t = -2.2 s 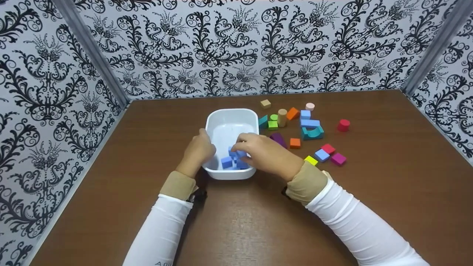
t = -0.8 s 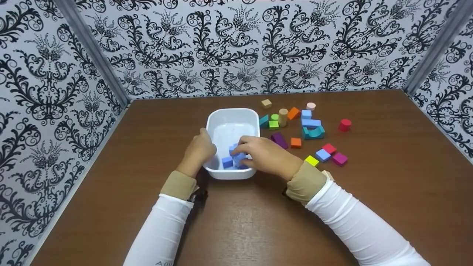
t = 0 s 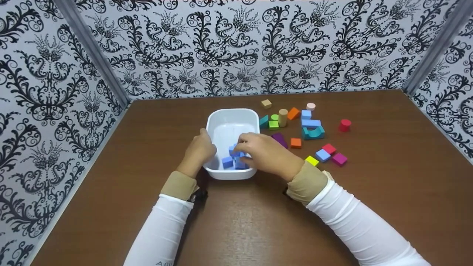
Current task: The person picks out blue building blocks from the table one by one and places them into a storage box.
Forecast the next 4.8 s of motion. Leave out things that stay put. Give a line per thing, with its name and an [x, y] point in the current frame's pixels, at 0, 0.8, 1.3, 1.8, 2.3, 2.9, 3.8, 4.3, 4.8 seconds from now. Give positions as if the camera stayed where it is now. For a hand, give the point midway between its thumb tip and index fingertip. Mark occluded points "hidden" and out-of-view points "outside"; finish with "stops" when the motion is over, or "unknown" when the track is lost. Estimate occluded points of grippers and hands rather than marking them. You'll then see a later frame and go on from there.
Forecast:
small light blue square block: hidden [288, 169] [288, 169] [288, 169] [288, 169] [287, 171] [284, 170] [280, 163] [277, 158]
right hand: [238, 159] [262, 139] [278, 155] [284, 166] [284, 169] [287, 175] [285, 174] [282, 166] [278, 161]

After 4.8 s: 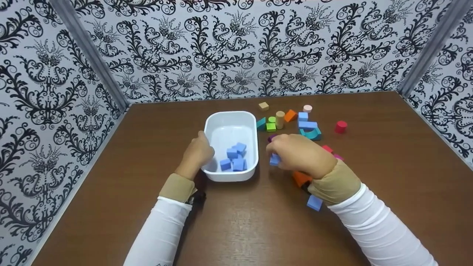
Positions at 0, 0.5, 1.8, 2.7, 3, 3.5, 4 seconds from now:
small light blue square block: [274, 160] [257, 152] [233, 158] [231, 162] [226, 163] [212, 167] [212, 167]
right hand: [275, 162] [256, 154] [229, 162] [228, 167] [228, 167] [229, 166] [236, 156]

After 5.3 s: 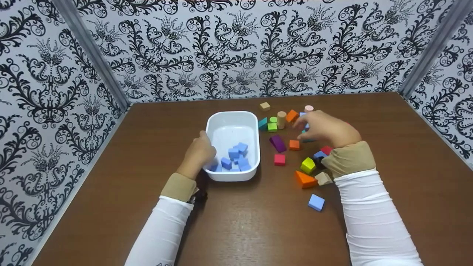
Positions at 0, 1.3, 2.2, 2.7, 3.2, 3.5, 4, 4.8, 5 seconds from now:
small light blue square block: [319, 156] [320, 156] [318, 152] [308, 137] [297, 131] [290, 130] [277, 131] [256, 140] [248, 145]
right hand: [297, 137] [317, 157] [315, 153] [316, 147] [298, 133] [289, 133] [277, 134] [253, 144] [246, 150]

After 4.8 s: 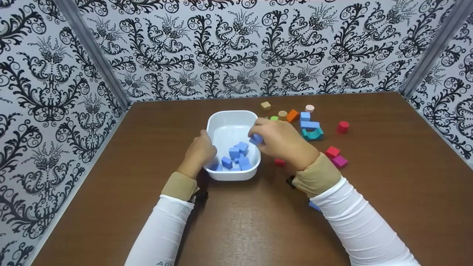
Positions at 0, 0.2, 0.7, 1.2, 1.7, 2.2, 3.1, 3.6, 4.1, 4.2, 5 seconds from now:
small light blue square block: [256, 139] [248, 145] [236, 156] [234, 161] [234, 162] [235, 161] [234, 167] stops
right hand: [254, 143] [246, 149] [232, 159] [230, 166] [230, 166] [231, 167] [257, 130] [298, 116] [310, 120] [311, 121] [308, 129]

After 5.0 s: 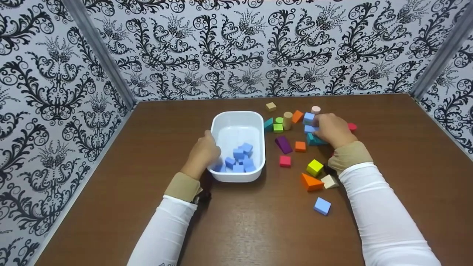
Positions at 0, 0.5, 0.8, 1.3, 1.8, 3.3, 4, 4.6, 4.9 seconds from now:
long light blue rectangular block: [312, 129] [313, 126] [314, 120] [305, 114] [288, 117] [243, 152] [235, 159] [238, 162] [240, 162]
right hand: [314, 131] [315, 128] [315, 122] [306, 117] [290, 120] [245, 155] [240, 161] [238, 164] [237, 165]

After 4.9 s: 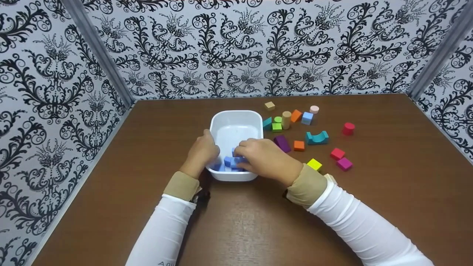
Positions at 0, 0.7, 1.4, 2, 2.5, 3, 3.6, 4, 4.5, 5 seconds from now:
right hand: [236, 164] [237, 161] [283, 118] [301, 118] [307, 123] [304, 125] [307, 126] [311, 119] [308, 115] [303, 118]

